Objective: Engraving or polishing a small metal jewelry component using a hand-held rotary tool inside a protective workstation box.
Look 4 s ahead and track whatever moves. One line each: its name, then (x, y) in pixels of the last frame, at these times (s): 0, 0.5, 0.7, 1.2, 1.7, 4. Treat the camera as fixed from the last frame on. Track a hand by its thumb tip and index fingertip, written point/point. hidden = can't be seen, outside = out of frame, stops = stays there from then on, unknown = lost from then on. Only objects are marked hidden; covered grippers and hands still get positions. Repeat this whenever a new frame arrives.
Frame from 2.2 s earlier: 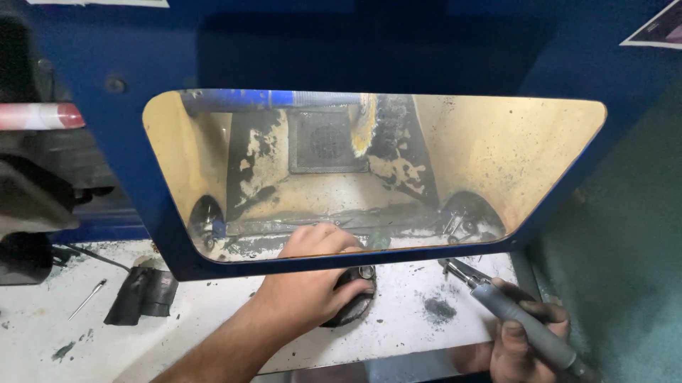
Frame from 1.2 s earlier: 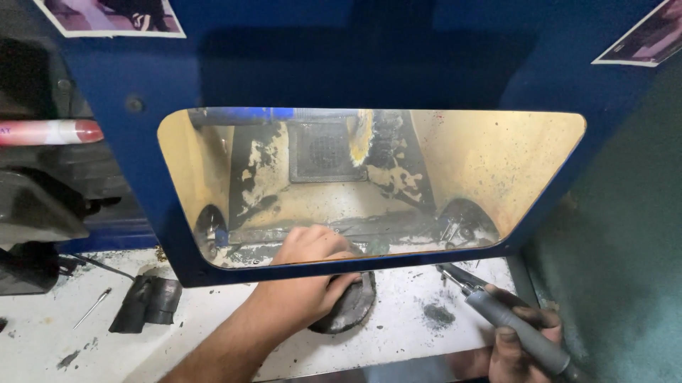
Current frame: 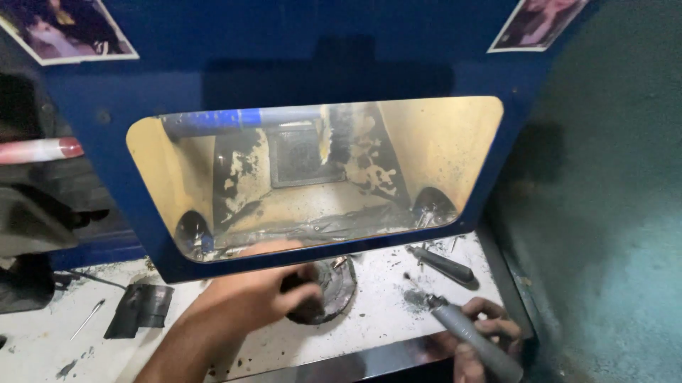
gray rotary tool handpiece: (474, 338) (402, 347) (374, 351) (304, 359) (306, 359) (337, 331)
chuck key with dark handle: (443, 266) (443, 266) (443, 266) (443, 278) (397, 335) hidden

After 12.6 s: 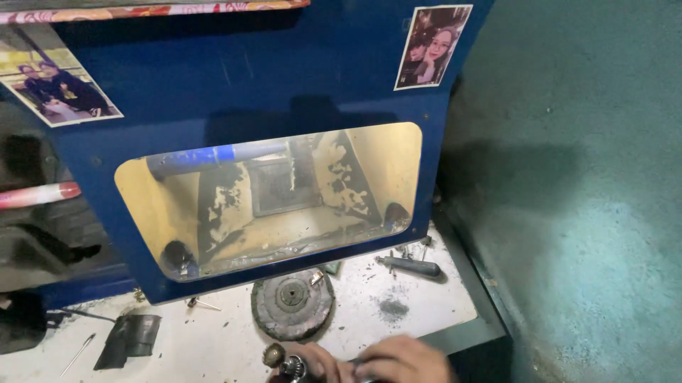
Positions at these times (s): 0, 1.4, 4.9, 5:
gray rotary tool handpiece: (297, 372) (306, 380) (385, 338) (377, 341)
chuck key with dark handle: (410, 266) (331, 358) (411, 273) (411, 273)
small brass wheel brush bit: (274, 355) (293, 345) (364, 301) (356, 304)
left hand: (278, 371)/(321, 368) (283, 345)/(324, 364) outside/(167, 332) (137, 366)/(157, 317)
right hand: (372, 363)/(372, 344) (352, 371)/(345, 344) (376, 345)/(370, 330) (368, 364)/(361, 326)

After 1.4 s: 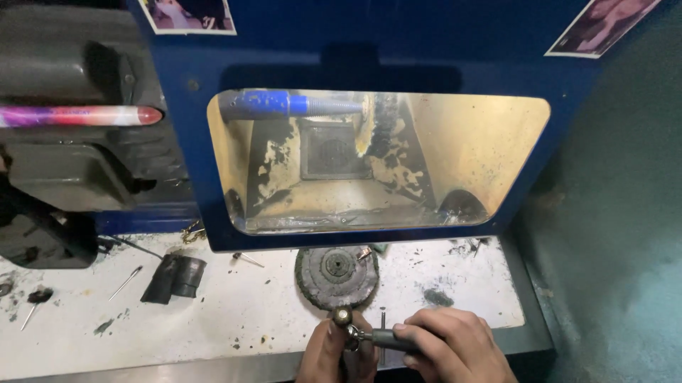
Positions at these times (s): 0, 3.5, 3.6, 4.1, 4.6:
gray rotary tool handpiece: (353, 353) (420, 325) (413, 326) (406, 341) (418, 335)
chuck key with dark handle: (392, 339) (470, 267) stops
dark rubber finger guards: (175, 278) (175, 278) (172, 278) (148, 295) (192, 308)
small brass wheel brush bit: (342, 316) (403, 284) (396, 286) (381, 305) (403, 296)
left hand: (334, 314)/(370, 341) (185, 327)/(220, 278) (185, 305)/(210, 262) (127, 310)/(135, 283) (200, 339)/(192, 297)
right hand: (408, 356)/(401, 327) (410, 330)/(405, 314) (400, 346)/(398, 309) (391, 357)/(389, 318) (400, 349)/(395, 317)

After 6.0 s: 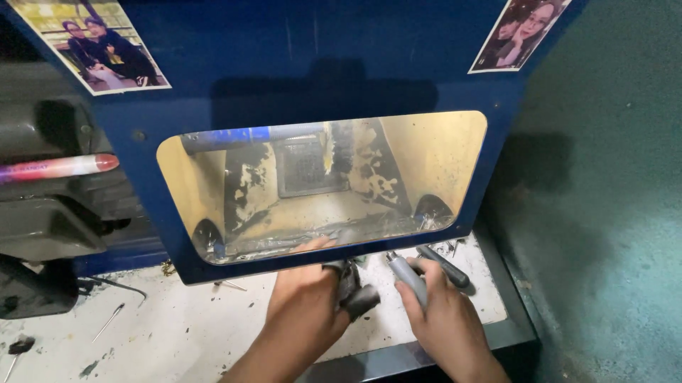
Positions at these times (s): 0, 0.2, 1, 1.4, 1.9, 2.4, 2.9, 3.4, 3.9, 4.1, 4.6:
gray rotary tool handpiece: (410, 280) (403, 277) (417, 277) (361, 243) (375, 257) (374, 265) (386, 270) (405, 283) (398, 307) (389, 306) (390, 306)
small metal jewelry piece: (346, 267) (346, 267) (346, 267) (346, 276) (345, 287) (345, 298) (343, 302) (336, 307) stops
dark rubber finger guards: (354, 289) (359, 250) (342, 281) (304, 304) (306, 301) (329, 309) (342, 302) (339, 308) stops
small brass wheel brush bit: hidden hidden hidden (327, 215) (339, 220) (350, 235) (361, 250) (373, 266) (366, 311) (360, 311) (361, 313)
left hand: (367, 295)/(349, 250) (357, 267)/(357, 236) (331, 292)/(327, 241) (291, 317)/(293, 291) (300, 314)/(295, 291) (311, 331)/(312, 299) (327, 319)/(331, 297) (329, 323)/(331, 306) (339, 325)/(333, 308) (330, 328)/(336, 308) (327, 331)/(336, 309)
right hand: (400, 289)/(413, 267) (393, 284)/(405, 265) (403, 283)/(415, 263) (342, 261)/(360, 238) (353, 277)/(371, 251) (349, 292)/(364, 258) (356, 302)/(386, 276) (400, 293)/(402, 264) (386, 320)/(385, 294) (374, 317)/(376, 293) (373, 319)/(377, 294)

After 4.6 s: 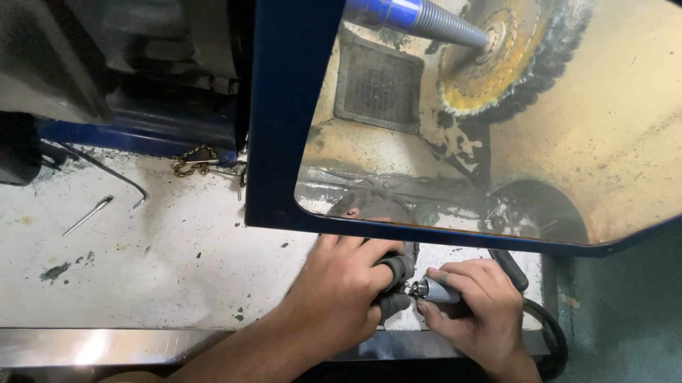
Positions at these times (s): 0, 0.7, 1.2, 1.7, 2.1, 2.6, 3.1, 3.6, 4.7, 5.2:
gray rotary tool handpiece: (443, 293) (444, 295) (445, 295) (443, 295) (483, 266) (460, 264) (461, 262) (446, 299) (438, 298) (440, 299)
left hand: (370, 302)/(388, 282) (368, 302)/(385, 289) (371, 301)/(388, 287) (368, 302)/(387, 289) (373, 300)/(382, 284) (380, 296)/(388, 278) (368, 294)/(383, 281) (360, 296)/(378, 285) stops
right hand: (417, 299)/(431, 274) (418, 302)/(431, 275) (419, 303)/(433, 276) (416, 302)/(429, 275) (445, 276)/(489, 260) (412, 293)/(467, 251) (420, 284)/(471, 251) (424, 303)/(446, 284) (413, 307)/(434, 284) (414, 306)/(435, 285)

